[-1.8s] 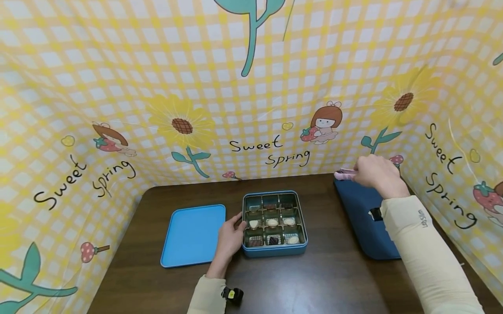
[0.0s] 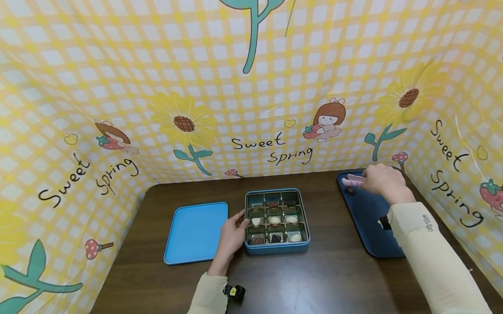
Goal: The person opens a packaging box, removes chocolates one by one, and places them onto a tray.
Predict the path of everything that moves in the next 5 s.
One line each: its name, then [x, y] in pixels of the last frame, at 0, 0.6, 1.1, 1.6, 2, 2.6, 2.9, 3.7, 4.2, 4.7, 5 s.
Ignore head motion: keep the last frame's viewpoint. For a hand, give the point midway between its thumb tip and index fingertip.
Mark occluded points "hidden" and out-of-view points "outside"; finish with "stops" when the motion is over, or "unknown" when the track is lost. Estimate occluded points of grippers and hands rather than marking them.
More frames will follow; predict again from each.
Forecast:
pink tongs: [356, 181] [335, 168] [304, 170] [286, 183] [281, 193] [278, 199] [277, 201] [273, 202] stops
right hand: [350, 183] [329, 171] [299, 172] [280, 183] [277, 193] [276, 198] [273, 195] [269, 201] stops

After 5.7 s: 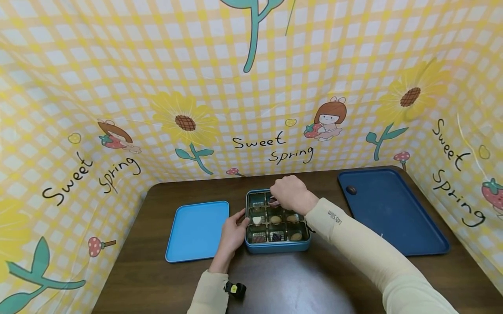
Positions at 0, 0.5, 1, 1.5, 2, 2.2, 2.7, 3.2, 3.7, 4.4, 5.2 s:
pink tongs: [273, 201] [275, 196] [279, 187] [304, 174] [337, 165] [350, 162] [374, 166] [379, 176] [377, 183] [373, 188] [371, 188]
rectangular milk chocolate: [273, 201] [272, 196] [274, 187] [294, 173] [325, 164] [338, 161] [361, 162] [367, 172] [367, 180] [364, 185] [362, 187]
right hand: [272, 198] [275, 194] [279, 187] [301, 178] [332, 170] [343, 166] [366, 166] [372, 177] [372, 183] [368, 189] [365, 189]

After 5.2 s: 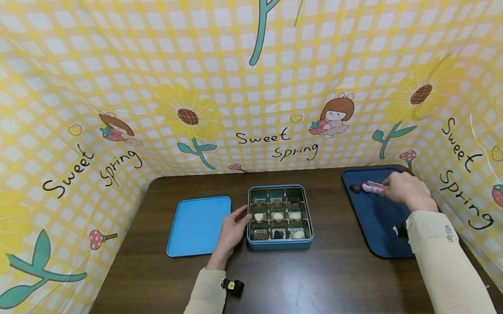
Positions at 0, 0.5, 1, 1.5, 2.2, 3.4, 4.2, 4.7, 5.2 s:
pink tongs: [376, 188] [377, 186] [378, 171] [356, 159] [326, 165] [304, 188] [299, 195] [296, 197] [295, 198]
right hand: [370, 188] [373, 189] [370, 173] [350, 161] [320, 168] [299, 190] [297, 195] [292, 194] [290, 195]

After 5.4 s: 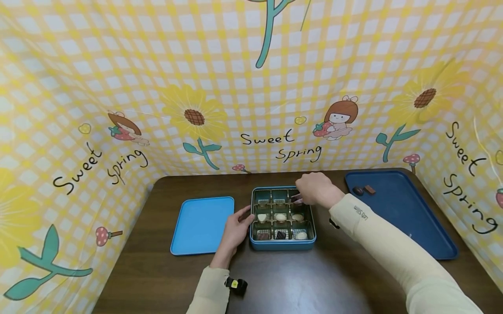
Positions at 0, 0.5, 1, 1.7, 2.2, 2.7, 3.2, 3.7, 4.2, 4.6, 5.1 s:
pink tongs: [298, 198] [299, 197] [302, 193] [313, 182] [326, 182] [340, 182] [349, 180] [362, 179] [371, 182] [376, 185] [382, 187]
rectangular dark chocolate: [296, 199] [295, 197] [297, 192] [305, 180] [317, 180] [329, 179] [338, 176] [351, 177] [360, 179] [365, 182] [372, 184]
right hand: [295, 195] [299, 194] [302, 192] [310, 185] [321, 186] [333, 185] [344, 184] [356, 181] [365, 184] [370, 186] [376, 189]

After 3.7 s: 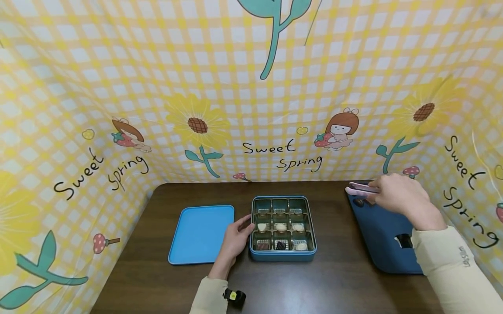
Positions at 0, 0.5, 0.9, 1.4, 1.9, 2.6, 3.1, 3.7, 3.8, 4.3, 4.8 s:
pink tongs: [363, 189] [372, 192] [377, 195] [382, 197] [388, 199] [394, 201] [392, 203] [391, 199] [392, 194] [371, 180] [339, 186]
rectangular dark chocolate: [352, 187] [361, 189] [366, 192] [373, 194] [378, 196] [383, 200] stops
right hand: [356, 191] [366, 194] [371, 196] [377, 199] [382, 201] [389, 204] [387, 206] [387, 203] [386, 199] [363, 183] [333, 189]

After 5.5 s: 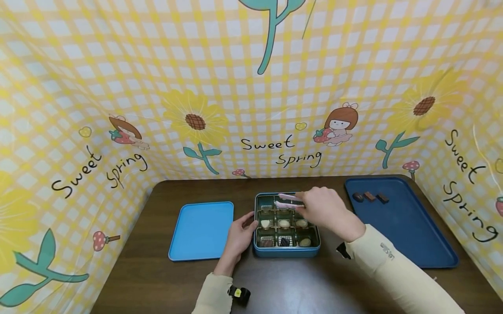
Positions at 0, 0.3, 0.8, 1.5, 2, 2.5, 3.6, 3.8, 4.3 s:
pink tongs: [291, 201] [278, 213] [273, 219] [268, 221] [267, 222] [266, 221] [268, 220] [269, 218] [271, 217]
right hand: [286, 203] [276, 214] [273, 220] [267, 220] [263, 220] [262, 222] [266, 219] [268, 217] [272, 215]

